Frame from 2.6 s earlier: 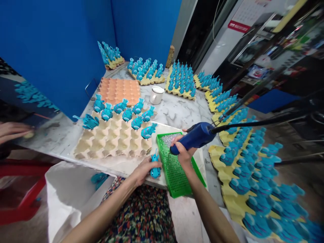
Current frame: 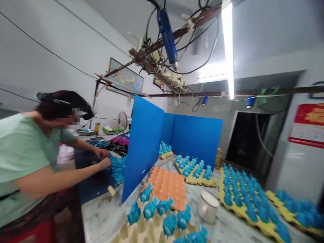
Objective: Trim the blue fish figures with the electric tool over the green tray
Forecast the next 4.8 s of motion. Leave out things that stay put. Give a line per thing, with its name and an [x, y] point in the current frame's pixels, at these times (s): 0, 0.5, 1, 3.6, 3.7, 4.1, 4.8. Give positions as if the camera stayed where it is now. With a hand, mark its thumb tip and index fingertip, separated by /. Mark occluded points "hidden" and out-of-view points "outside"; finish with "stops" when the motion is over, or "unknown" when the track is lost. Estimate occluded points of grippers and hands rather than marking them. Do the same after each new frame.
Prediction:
blue fish figure: [150, 209] [150, 209] [150, 209] [150, 209] [150, 209] [150, 209] [162, 201]

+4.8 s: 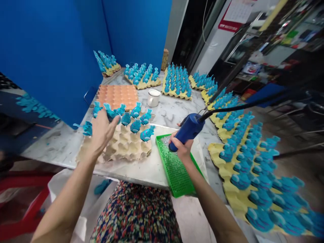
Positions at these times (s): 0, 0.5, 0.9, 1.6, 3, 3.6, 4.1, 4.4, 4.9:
dark blue electric tool: [187, 132] [186, 136] [186, 136] [195, 140] [188, 139] [204, 144] [203, 159] [194, 157] [195, 142]
blue fish figure: [109, 113] [157, 166] [157, 165] [159, 166] [154, 166] [157, 164] stops
left hand: [119, 119]/[112, 117] [161, 163]/[161, 160] [161, 162]/[158, 165] [162, 163]/[161, 164] [162, 161]/[158, 161] [162, 158]/[159, 159] [163, 158]/[160, 158] [165, 156]/[161, 157] [164, 161]/[161, 161]
right hand: [173, 138]/[176, 131] [171, 140]/[175, 133] [171, 140]/[177, 135] [170, 148]/[172, 138] [172, 144]/[178, 136] [179, 149]/[182, 143] [175, 165]/[173, 166] [167, 166]/[168, 163] [175, 153]/[177, 143]

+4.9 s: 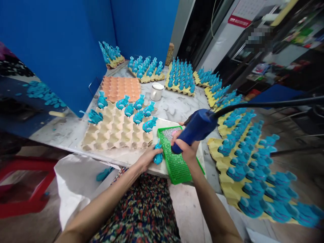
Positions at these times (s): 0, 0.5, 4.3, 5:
dark blue electric tool: [195, 130] [192, 130] [189, 121] [188, 125]
blue fish figure: [102, 101] [102, 101] [105, 87] [157, 154]
left hand: [165, 150]/[162, 150] [164, 147]/[161, 149] [114, 89]/[103, 95] [162, 152]/[162, 151]
right hand: [176, 140]/[178, 131] [175, 134]/[180, 128] [174, 126]/[179, 118] [173, 129]/[178, 124]

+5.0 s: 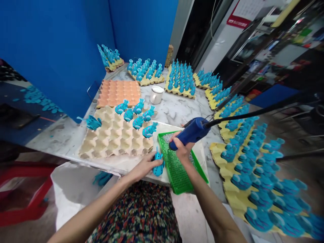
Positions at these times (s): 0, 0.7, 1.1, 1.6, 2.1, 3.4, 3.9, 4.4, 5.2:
dark blue electric tool: [190, 133] [198, 141] [190, 140] [191, 129] [188, 134] hidden hidden hidden [187, 132]
left hand: [164, 161]/[164, 160] [165, 161]/[163, 161] [164, 161]/[164, 162] [164, 159]/[163, 162] [164, 159]/[160, 159] [166, 155]/[164, 157] [168, 156]/[165, 154] [170, 158]/[167, 158] [163, 153]/[161, 156]
right hand: [175, 137]/[180, 131] [170, 149]/[172, 140] [164, 149]/[166, 151] [175, 136]/[180, 126] [172, 139]/[177, 133] unknown

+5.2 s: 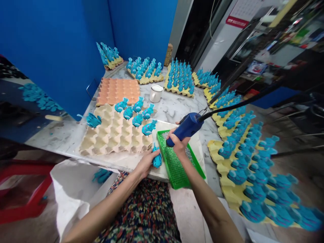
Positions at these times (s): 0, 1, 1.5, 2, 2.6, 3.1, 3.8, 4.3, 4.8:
dark blue electric tool: [185, 129] [189, 142] [191, 150] [195, 140] [187, 124] [185, 126] [203, 129] [186, 132] [183, 132]
blue fish figure: [149, 128] [149, 128] [149, 128] [149, 128] [151, 125] [156, 145] [159, 156] [160, 158] [158, 159]

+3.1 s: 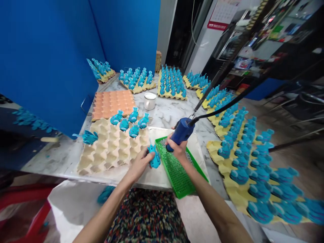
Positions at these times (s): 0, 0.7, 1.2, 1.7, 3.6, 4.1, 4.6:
dark blue electric tool: [180, 134] [196, 137] [181, 141] [178, 141] [198, 143] [200, 154] [186, 153]
blue fish figure: [154, 157] [159, 167] [160, 169] [158, 170] [156, 165] stops
left hand: [155, 152]/[155, 156] [160, 163]/[161, 166] [161, 163]/[161, 166] [160, 162]/[158, 168] [160, 158]/[158, 161] [161, 158]/[160, 160] [164, 159]/[162, 160]
right hand: [168, 140]/[171, 136] [173, 147]/[176, 135] [161, 151]/[165, 141] [159, 152]/[162, 143] [177, 148]/[181, 142] [173, 163]/[173, 163] [167, 164]/[167, 161]

